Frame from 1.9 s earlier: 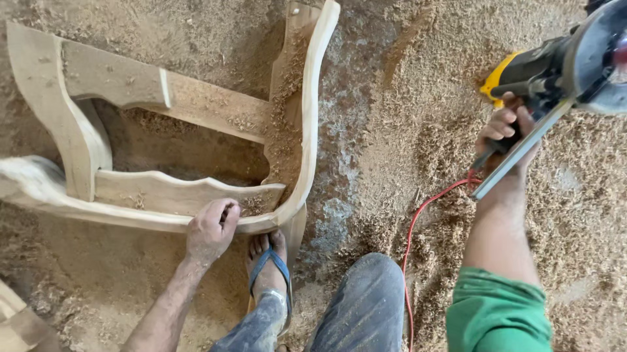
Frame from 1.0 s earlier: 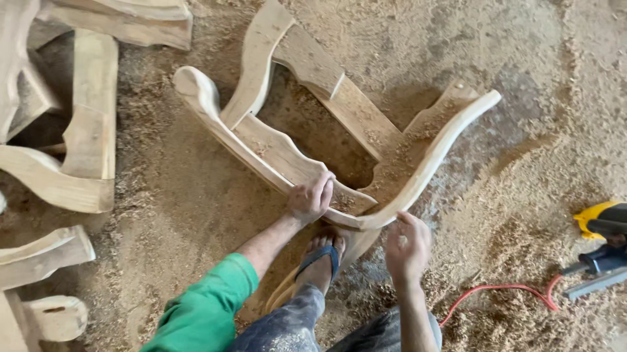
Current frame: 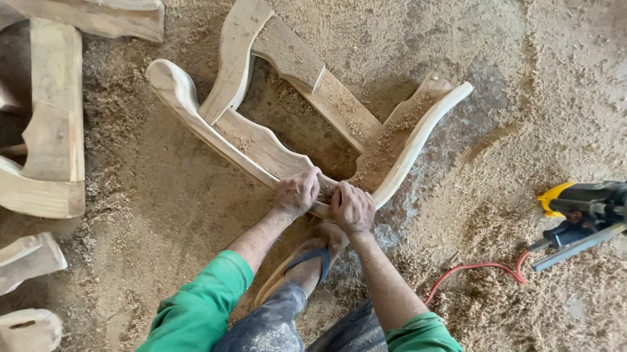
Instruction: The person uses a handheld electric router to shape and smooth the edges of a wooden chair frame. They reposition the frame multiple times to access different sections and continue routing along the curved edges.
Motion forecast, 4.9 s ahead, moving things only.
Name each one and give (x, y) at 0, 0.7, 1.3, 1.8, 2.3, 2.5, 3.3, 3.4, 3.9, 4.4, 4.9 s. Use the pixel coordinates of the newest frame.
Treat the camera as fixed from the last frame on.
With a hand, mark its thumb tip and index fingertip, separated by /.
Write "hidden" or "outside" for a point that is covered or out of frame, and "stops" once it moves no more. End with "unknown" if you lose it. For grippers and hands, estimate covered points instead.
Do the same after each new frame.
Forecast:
wooden chair side frame: (269, 154) (265, 156) (265, 177) (262, 180) (295, 139) (294, 113) (302, 73) (302, 65) (258, 53) (369, 54) (336, 132)
left hand: (315, 178)/(318, 173) (313, 188)/(309, 188) (253, 219)/(256, 188) (286, 208)/(274, 206) (327, 186)/(328, 159) (307, 184)/(288, 150) (98, 217)/(175, 147) (114, 208)/(169, 144) (5, 260)/(30, 155) (328, 194)/(296, 132) (250, 167)/(231, 159)
right hand: (338, 187)/(339, 189) (331, 191)/(333, 194) (355, 249)/(371, 239) (323, 275)/(329, 268) (360, 249)/(352, 250) (354, 222)/(347, 226) (252, 190)/(244, 136) (250, 167)/(232, 114) (184, 152)/(133, 20) outside (418, 231)/(422, 221)

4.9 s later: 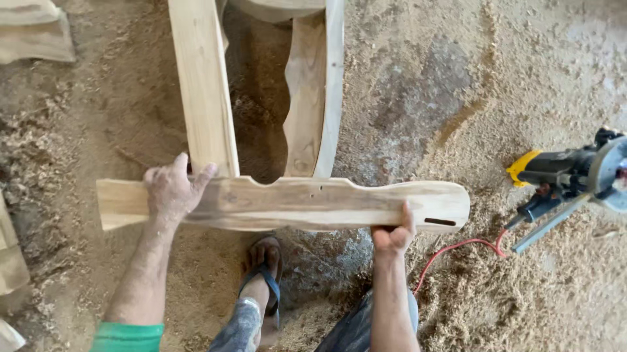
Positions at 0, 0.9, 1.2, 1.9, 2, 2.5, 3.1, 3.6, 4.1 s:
wooden chair side frame: (304, 112) (338, 137) (341, 135) (341, 129) (340, 129) (343, 141) (343, 152) stops
left hand: (214, 167)/(190, 161) (249, 168)/(223, 171) (249, 161)/(223, 166) (251, 148)/(223, 147) (253, 148)/(221, 143) (253, 163)/(225, 162) (251, 181)/(224, 177) (253, 182)/(226, 182) (252, 182)/(226, 182)
right hand: (405, 204)/(407, 191) (374, 261)/(364, 263) (367, 225)/(373, 213) (358, 191)/(359, 207) (357, 193)/(358, 208) (360, 212)/(361, 224) (364, 225)/(366, 232) stops

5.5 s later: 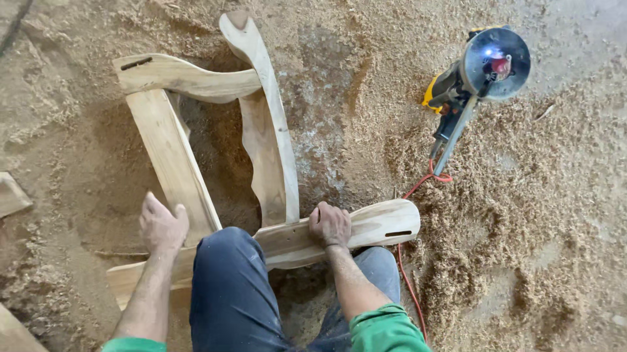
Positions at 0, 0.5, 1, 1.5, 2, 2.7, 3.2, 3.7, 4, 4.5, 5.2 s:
wooden chair side frame: (265, 161) (260, 153) (263, 151) (263, 151) (256, 155) (254, 153) (259, 151) (273, 168) (270, 172) (269, 175) (271, 167)
yellow and black electric router: (470, 80) (470, 80) (470, 80) (470, 80) (470, 80) (470, 80) (470, 80) (470, 80) (470, 80) (479, 67) (431, 105)
left hand: (185, 201)/(149, 189) (302, 174)/(276, 152) (304, 176)/(278, 153) (302, 170)/(276, 150) (297, 173)/(268, 156) (293, 172)/(268, 155) (298, 165)/(272, 145) (307, 191)/(286, 172) (304, 196)/(284, 178) (302, 196)/(281, 180) (303, 193)/(281, 174)
right hand: (315, 208)/(319, 213) (317, 208)/(321, 212) (321, 207)/(324, 211) (320, 205)/(322, 211) (303, 215)/(308, 218) (300, 217)/(306, 221) (300, 210)/(307, 218) (455, 141)/(447, 143) (477, 124)/(470, 134) (472, 102)/(459, 100) (401, 119)/(392, 116)

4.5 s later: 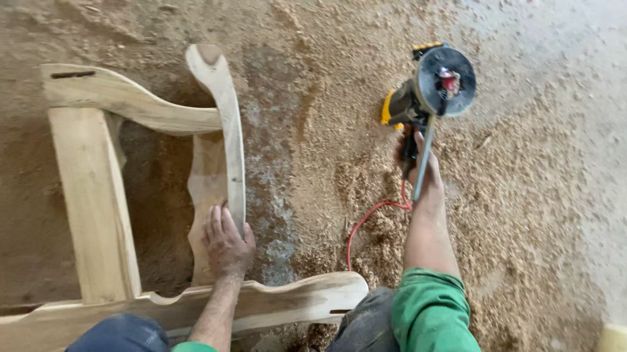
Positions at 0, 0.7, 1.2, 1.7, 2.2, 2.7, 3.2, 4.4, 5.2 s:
wooden chair side frame: (207, 200) (208, 191) (211, 189) stops
yellow and black electric router: (424, 96) (379, 131) (426, 97) (360, 203) (236, 275) (264, 245) (266, 251) (260, 249) (267, 235)
left hand: (245, 225)/(221, 206) (246, 221)/(221, 200) (248, 211)/(223, 190) (179, 238)/(178, 163) (182, 257)/(174, 247) (203, 235)/(210, 238) (201, 242)/(205, 240) (195, 234)/(196, 233) (195, 219)/(198, 218)
right hand: (418, 130)/(407, 127) (350, 144)/(341, 140) (392, 156)/(384, 151) (420, 226)/(462, 207) (314, 268)/(289, 256) (320, 235)/(310, 215) (306, 242)/(309, 230) (305, 243)/(306, 236) (305, 234)/(311, 218)

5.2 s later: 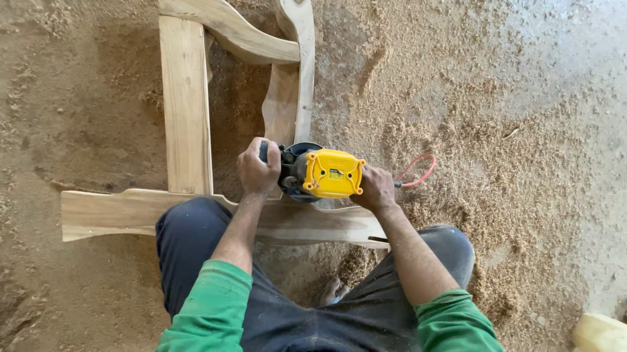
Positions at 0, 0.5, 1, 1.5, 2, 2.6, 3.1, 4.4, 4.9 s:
yellow and black electric router: (321, 174) (327, 160) (330, 143) (330, 127) (328, 107) (330, 72) (329, 39) (324, 26) (315, 106)
left hand: (273, 142)/(271, 145) (277, 127)/(275, 131) (280, 109)/(278, 113) (279, 91)/(277, 97) (276, 72)/(275, 78) (276, 38)/(273, 45) (272, 5)/(273, 14) outside (265, 75)/(263, 82)
right hand: (348, 184)/(356, 170) (352, 169)/(359, 162) (353, 154)/(360, 146) (355, 140)/(359, 133) (352, 122)/(357, 113) (355, 92)/(359, 85) (356, 61)/(362, 56) (354, 53)/(355, 48) (353, 122)/(353, 114)

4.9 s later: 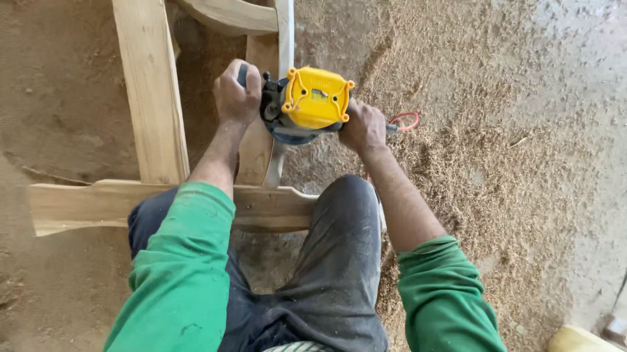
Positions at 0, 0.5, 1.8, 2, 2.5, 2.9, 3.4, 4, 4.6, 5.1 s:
yellow and black electric router: (308, 103) (288, 143) (287, 170) (287, 168) (294, 127) (299, 80) (297, 107) (274, 145) (447, 137) (609, 238)
left hand: (252, 66)/(251, 73) (238, 111)/(239, 116) (232, 149)/(231, 150) (231, 147)/(231, 149) (234, 105)/(236, 110) (237, 56)/(238, 64) (239, 76)/(240, 82) (222, 119)/(225, 121) (101, 169)/(45, 151) (172, 193)/(137, 165)
right hand: (349, 121)/(349, 112) (332, 152)/(333, 145) (327, 167)/(330, 165) (329, 165)/(332, 163) (333, 127)/(337, 123) (342, 92)/(339, 79) (337, 111)/(335, 103) (326, 151)/(327, 139) (462, 171)/(472, 182) (532, 207)/(559, 222)

